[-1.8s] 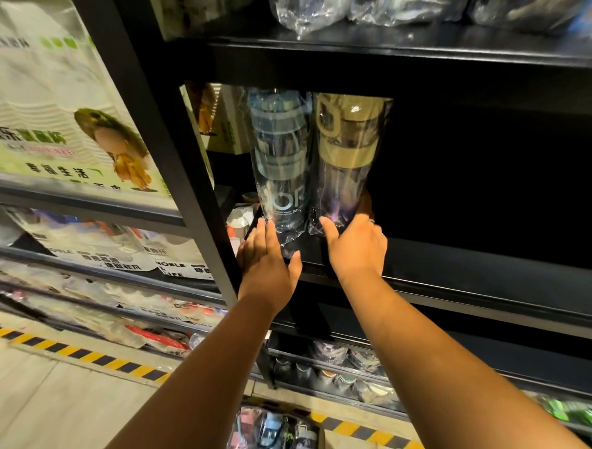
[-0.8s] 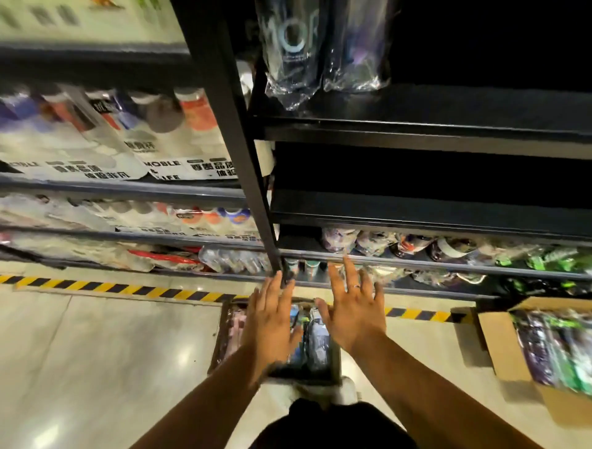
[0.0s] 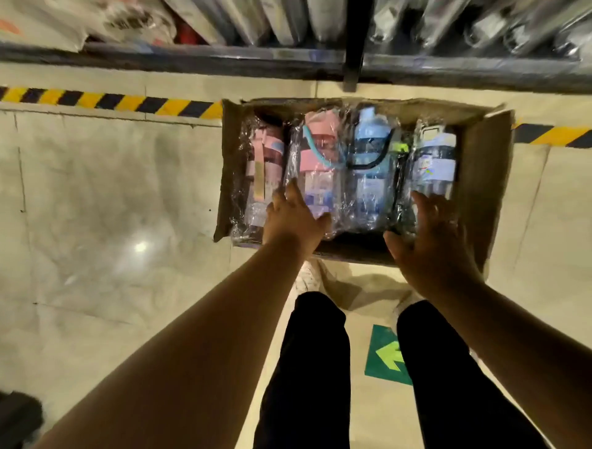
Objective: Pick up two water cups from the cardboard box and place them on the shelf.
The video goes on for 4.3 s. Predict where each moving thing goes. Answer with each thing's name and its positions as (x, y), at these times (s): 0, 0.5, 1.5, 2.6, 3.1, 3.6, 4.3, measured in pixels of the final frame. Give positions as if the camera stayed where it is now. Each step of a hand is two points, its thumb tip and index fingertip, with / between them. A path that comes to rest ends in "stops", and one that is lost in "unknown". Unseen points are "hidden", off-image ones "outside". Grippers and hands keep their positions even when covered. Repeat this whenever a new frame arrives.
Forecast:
pink bottle with blue handle: (319, 167) (310, 180) (288, 139) hidden hidden hidden hidden
blue bottle with black handle: (371, 169) (371, 169) (436, 153) hidden hidden hidden hidden
left hand: (331, 210)/(291, 178) (333, 211)/(293, 193) (335, 212)/(284, 169) unknown
right hand: (384, 231)/(413, 192) (360, 228)/(391, 201) (380, 217)/(447, 173) unknown

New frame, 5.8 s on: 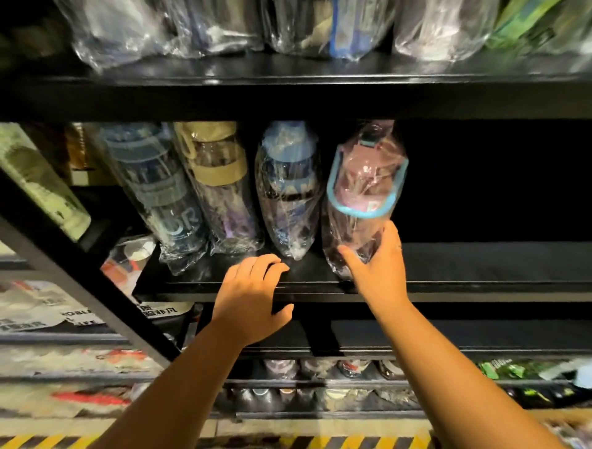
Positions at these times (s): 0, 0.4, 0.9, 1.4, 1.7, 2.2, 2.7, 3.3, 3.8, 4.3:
pink bottle with blue handle: (363, 199) (354, 187) stops
left hand: (288, 307)/(281, 272) (288, 308)/(281, 271) (277, 334)/(274, 283) outside outside outside outside outside outside outside
right hand: (341, 245)/(368, 224) (336, 234)/(364, 237) (333, 290)/(372, 262) outside outside outside outside outside outside outside

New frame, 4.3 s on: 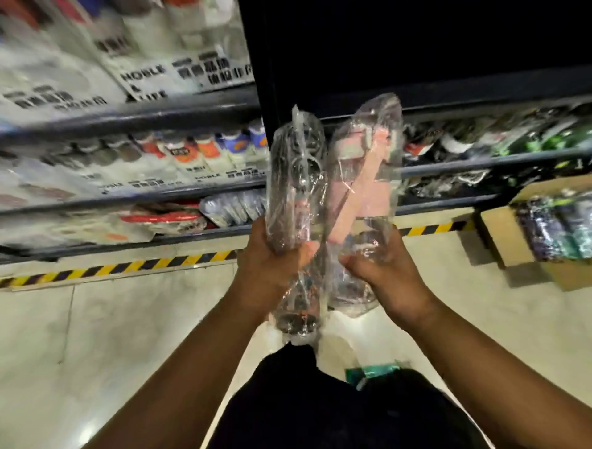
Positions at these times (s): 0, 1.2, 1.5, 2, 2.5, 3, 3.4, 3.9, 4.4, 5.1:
tall clear bottle with orange markings: (298, 227) outside outside outside outside outside outside outside outside outside
clear bottle with peach band and strap: (363, 208) outside outside outside outside outside stops
left hand: (319, 245)/(293, 214) outside outside outside outside outside outside outside outside (576, 93)/(532, 57)
right hand: (340, 262)/(357, 227) outside outside outside outside outside outside outside outside outside/(591, 25)

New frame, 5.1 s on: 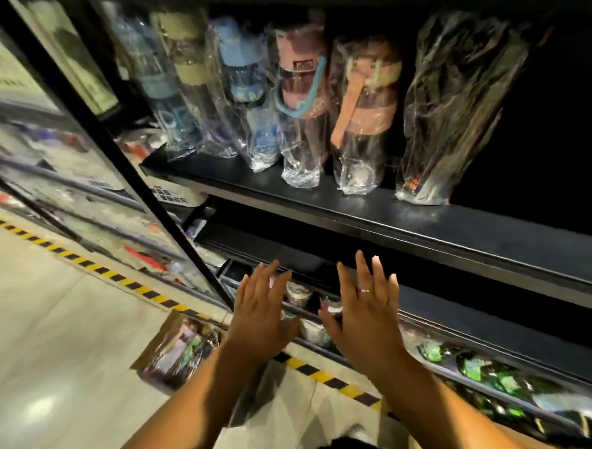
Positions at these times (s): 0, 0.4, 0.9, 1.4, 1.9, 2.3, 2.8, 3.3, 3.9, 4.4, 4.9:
pink bottle with lilac band: (178, 343) (178, 343) (178, 343) (178, 343) (178, 343) (184, 355) (192, 359) (151, 319) (72, 351) outside (362, 254)
lavender-blue bottle with cartoon sticker: hidden (239, 376) (239, 376) (239, 376) (239, 376) (241, 372) (240, 374) (179, 335) (139, 377) outside (527, 247)
left hand: (293, 321)/(282, 277) (147, 392)/(133, 342) (91, 372)/(89, 338) (153, 346)/(148, 331) (184, 358)/(171, 341) (187, 363)/(185, 350) (197, 367)/(196, 359) (152, 334)/(162, 326) (93, 373)/(133, 310) outside/(271, 365) (372, 281)/(381, 228)
right hand: (317, 310)/(338, 275) (179, 365)/(206, 317) (129, 359)/(155, 350) (175, 343)/(192, 331) (191, 381)/(205, 374) (227, 378)/(252, 380) (225, 377)/(248, 383) (159, 350)/(186, 341) (97, 403)/(175, 374) outside (446, 276)/(548, 245)

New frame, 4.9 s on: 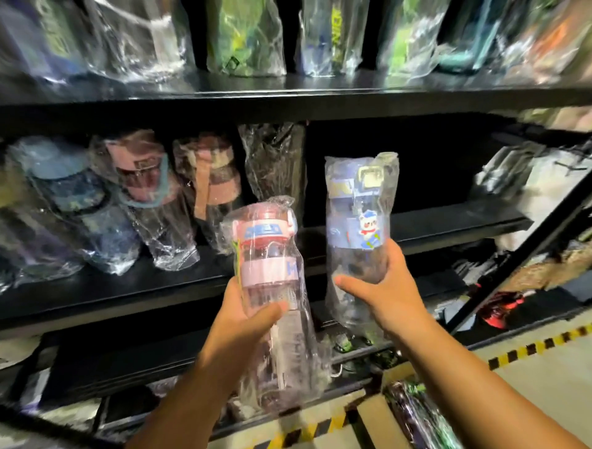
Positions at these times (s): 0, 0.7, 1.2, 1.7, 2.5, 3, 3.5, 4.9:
pink bottle with lilac band: (276, 301) (310, 283) (365, 266) (439, 218) (392, 169) (389, 167) (384, 167) hidden
lavender-blue bottle with cartoon sticker: (359, 243) (338, 183) (334, 181) (334, 181) (334, 181) (334, 181) (334, 181) hidden
left hand: (291, 317)/(273, 272) (312, 301)/(290, 270) (354, 285)/(331, 263) (425, 235)/(389, 204) (364, 287)/(347, 252) (361, 291)/(348, 251) (299, 435)/(268, 395) outside
right hand: (331, 283)/(366, 236) (320, 211)/(341, 209) (348, 216)/(360, 199) (413, 274)/(404, 226) (366, 206)/(376, 199) (367, 217)/(379, 206) (325, 390)/(310, 350) outside

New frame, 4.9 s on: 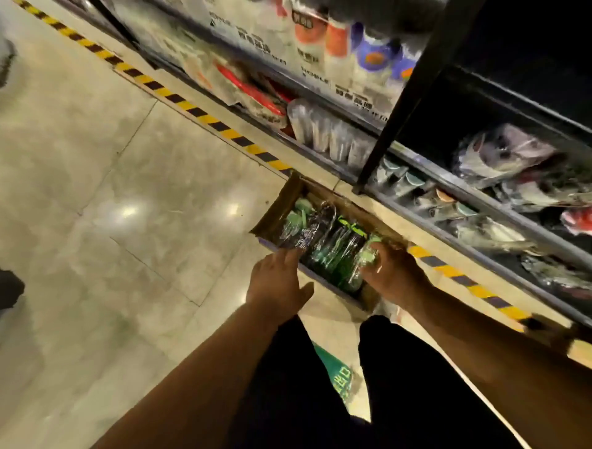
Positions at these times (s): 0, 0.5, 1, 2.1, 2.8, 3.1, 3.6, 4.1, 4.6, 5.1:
dark green bottle with neon lid trim: (346, 255) (346, 255) (347, 249) (318, 228) (323, 230) (327, 216) hidden hidden hidden hidden
clear bottle with light green band: (366, 259) (366, 259) (366, 259) (363, 256) (348, 245) (372, 236) hidden hidden hidden hidden
left hand: (312, 279)/(300, 243) (305, 242)/(306, 225) (311, 240)/(309, 232) (316, 249)/(305, 226) (317, 253)/(312, 236) (305, 260)/(319, 226) outside unknown
right hand: (359, 268)/(370, 243) (336, 251)/(357, 256) (336, 251)/(360, 257) (348, 255)/(372, 265) (331, 242)/(351, 251) (341, 240)/(359, 233) unknown

